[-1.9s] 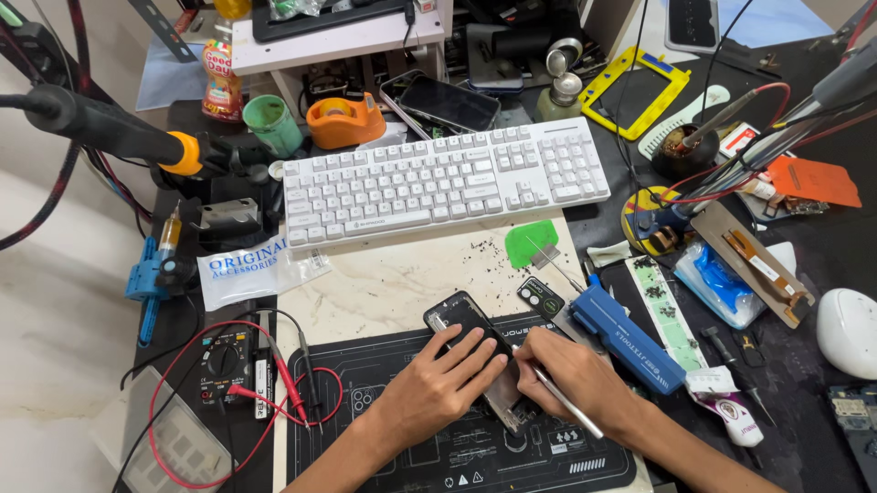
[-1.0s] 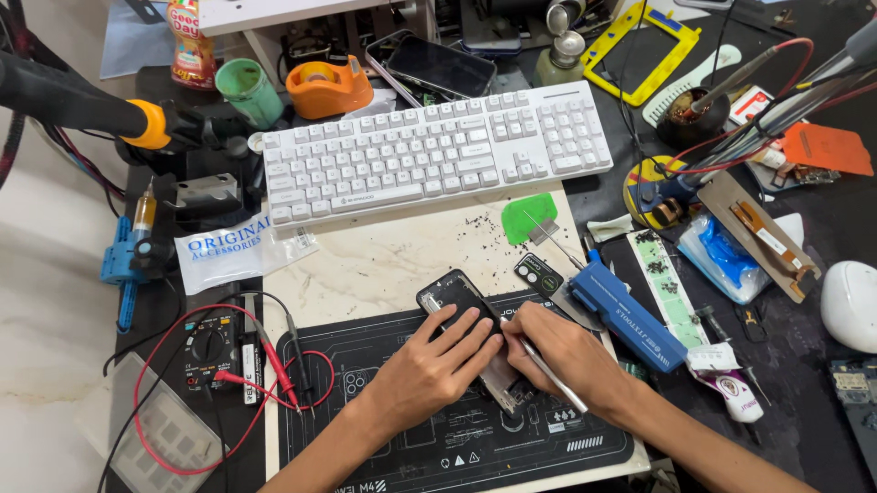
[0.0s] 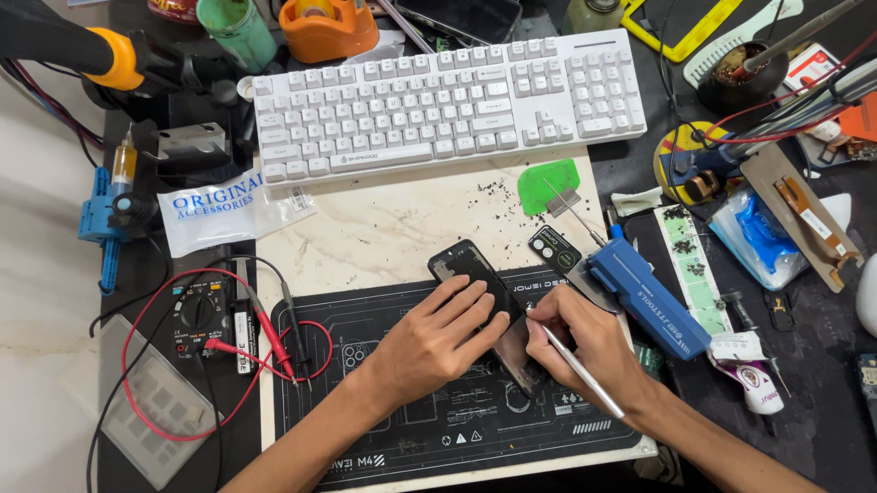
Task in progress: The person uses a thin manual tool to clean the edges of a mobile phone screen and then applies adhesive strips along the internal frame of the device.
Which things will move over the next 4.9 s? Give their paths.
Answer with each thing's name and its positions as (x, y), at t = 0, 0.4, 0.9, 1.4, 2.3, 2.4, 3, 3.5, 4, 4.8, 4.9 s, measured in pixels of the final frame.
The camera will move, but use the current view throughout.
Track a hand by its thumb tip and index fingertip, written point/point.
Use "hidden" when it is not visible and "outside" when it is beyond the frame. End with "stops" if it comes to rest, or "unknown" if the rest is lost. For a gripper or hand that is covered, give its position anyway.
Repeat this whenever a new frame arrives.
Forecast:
thin silver precision knife: (574, 364) (567, 361) (570, 356) (576, 361) (575, 345) (572, 339) (575, 353) (577, 352) (573, 357) (563, 356) (564, 358)
right hand: (529, 331)/(540, 318) (527, 334)/(537, 320) (530, 327)/(538, 315) (528, 332)/(540, 320) (535, 317)/(544, 302) (537, 318)/(547, 307) (545, 332)/(531, 292) (534, 327)/(545, 316) (529, 330)/(542, 321) stops

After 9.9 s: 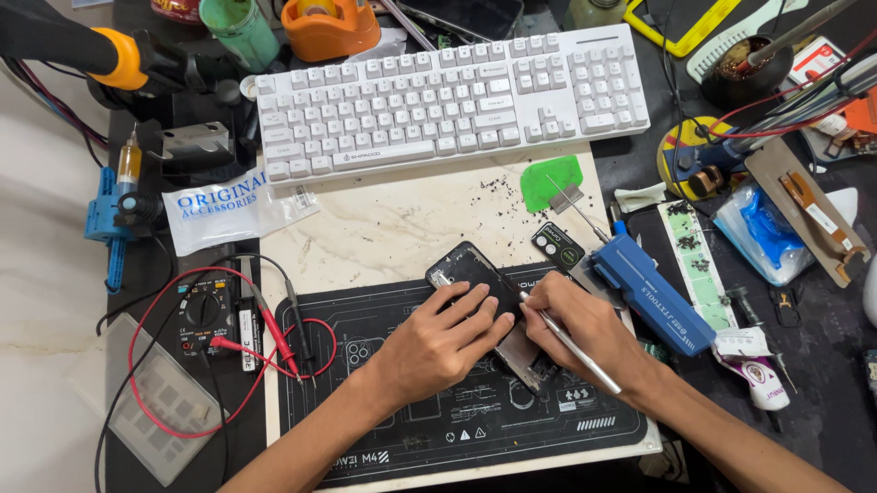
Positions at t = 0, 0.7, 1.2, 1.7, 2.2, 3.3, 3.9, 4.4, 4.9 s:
opened black phone frame: (491, 318) (491, 316) (490, 317) (490, 316) (490, 319) (507, 342) (512, 349) stops
thin silver precision knife: (566, 338) (575, 357) (573, 355) (555, 335) (555, 335) (566, 336) (564, 354) (563, 352) (574, 350)
left hand: (482, 339)/(506, 312) (484, 339)/(506, 312) (484, 338)/(505, 314) (482, 337)/(504, 312) (480, 338)/(504, 313) (496, 360)/(518, 337) (496, 358)/(505, 332) (499, 357)/(506, 333) (484, 360)/(499, 335)
right hand: (524, 317)/(536, 308) (527, 327)/(537, 310) (528, 328)/(538, 313) (513, 315)/(525, 297) (515, 313)/(528, 296) (524, 318)/(531, 304) (529, 341)/(537, 323) (529, 342)/(535, 322) (530, 333)/(537, 316)

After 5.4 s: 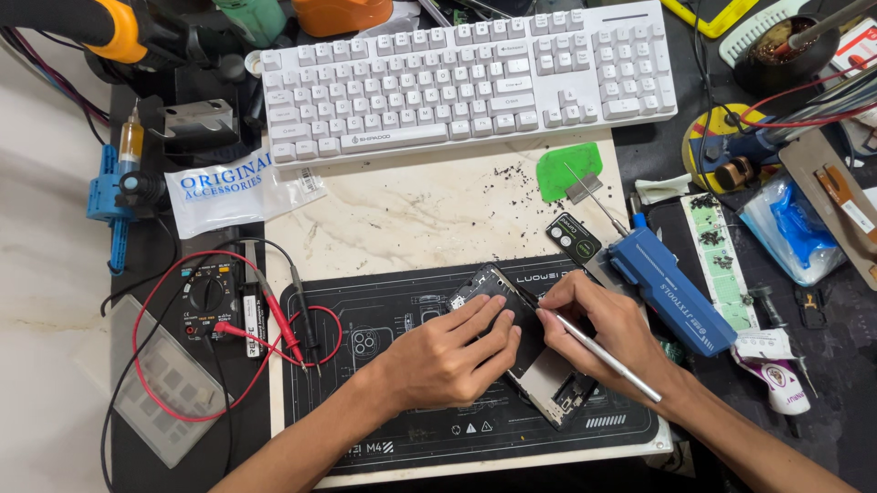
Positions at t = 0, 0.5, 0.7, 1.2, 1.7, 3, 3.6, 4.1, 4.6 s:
thin silver precision knife: (589, 342) (586, 340) (588, 340) (585, 340) (590, 346) (579, 345) (571, 342) (565, 334) (561, 327)
right hand: (542, 323)/(551, 308) (538, 318)/(545, 306) (540, 316)/(548, 304) (539, 318)/(548, 306) (539, 324)/(548, 311) (534, 323)/(549, 313) (530, 321)/(546, 310) (527, 315)/(541, 302) (522, 308)/(537, 296)

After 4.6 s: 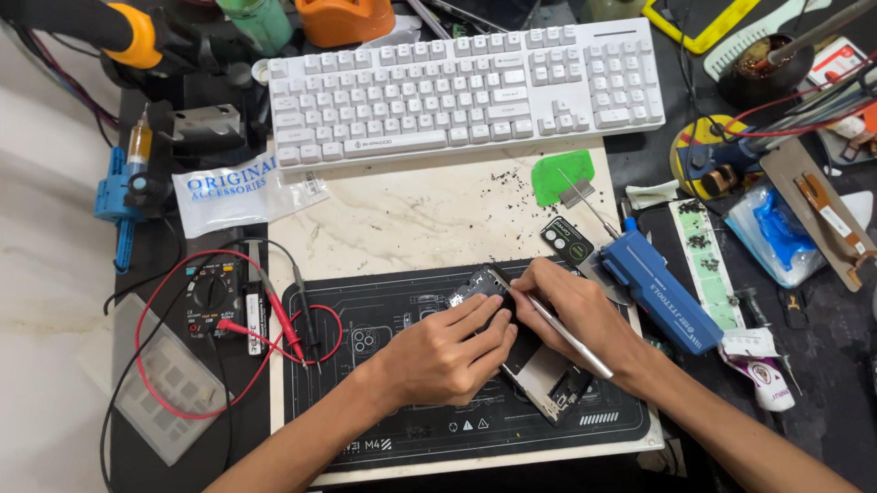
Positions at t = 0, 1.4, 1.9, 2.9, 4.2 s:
opened black phone frame: (521, 344) (520, 341) (520, 340) (525, 342) (548, 332)
thin silver precision knife: (554, 323) (561, 319) (578, 289) (529, 280) (560, 269)
left hand: (489, 354)/(506, 327) (492, 350)/(504, 329) (491, 351)/(504, 326) (496, 359)/(516, 326) (563, 339)/(564, 282)
right hand: (516, 306)/(530, 294) (512, 306)/(526, 290) (531, 270)/(535, 266) (501, 265)/(513, 256) (801, 254)/(813, 236)

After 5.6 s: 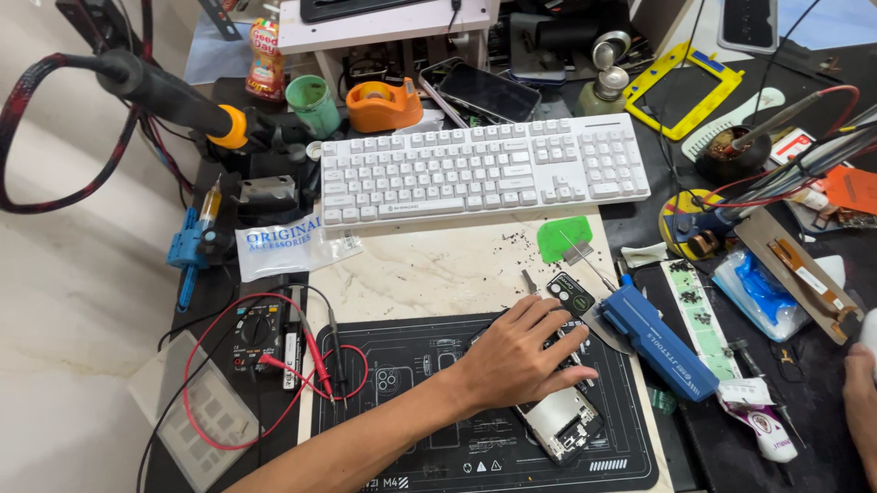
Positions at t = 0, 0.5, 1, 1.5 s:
white computer mouse: (870, 336) outside outside outside
right hand: (850, 341)/(838, 369) (832, 334)/(828, 351) unknown

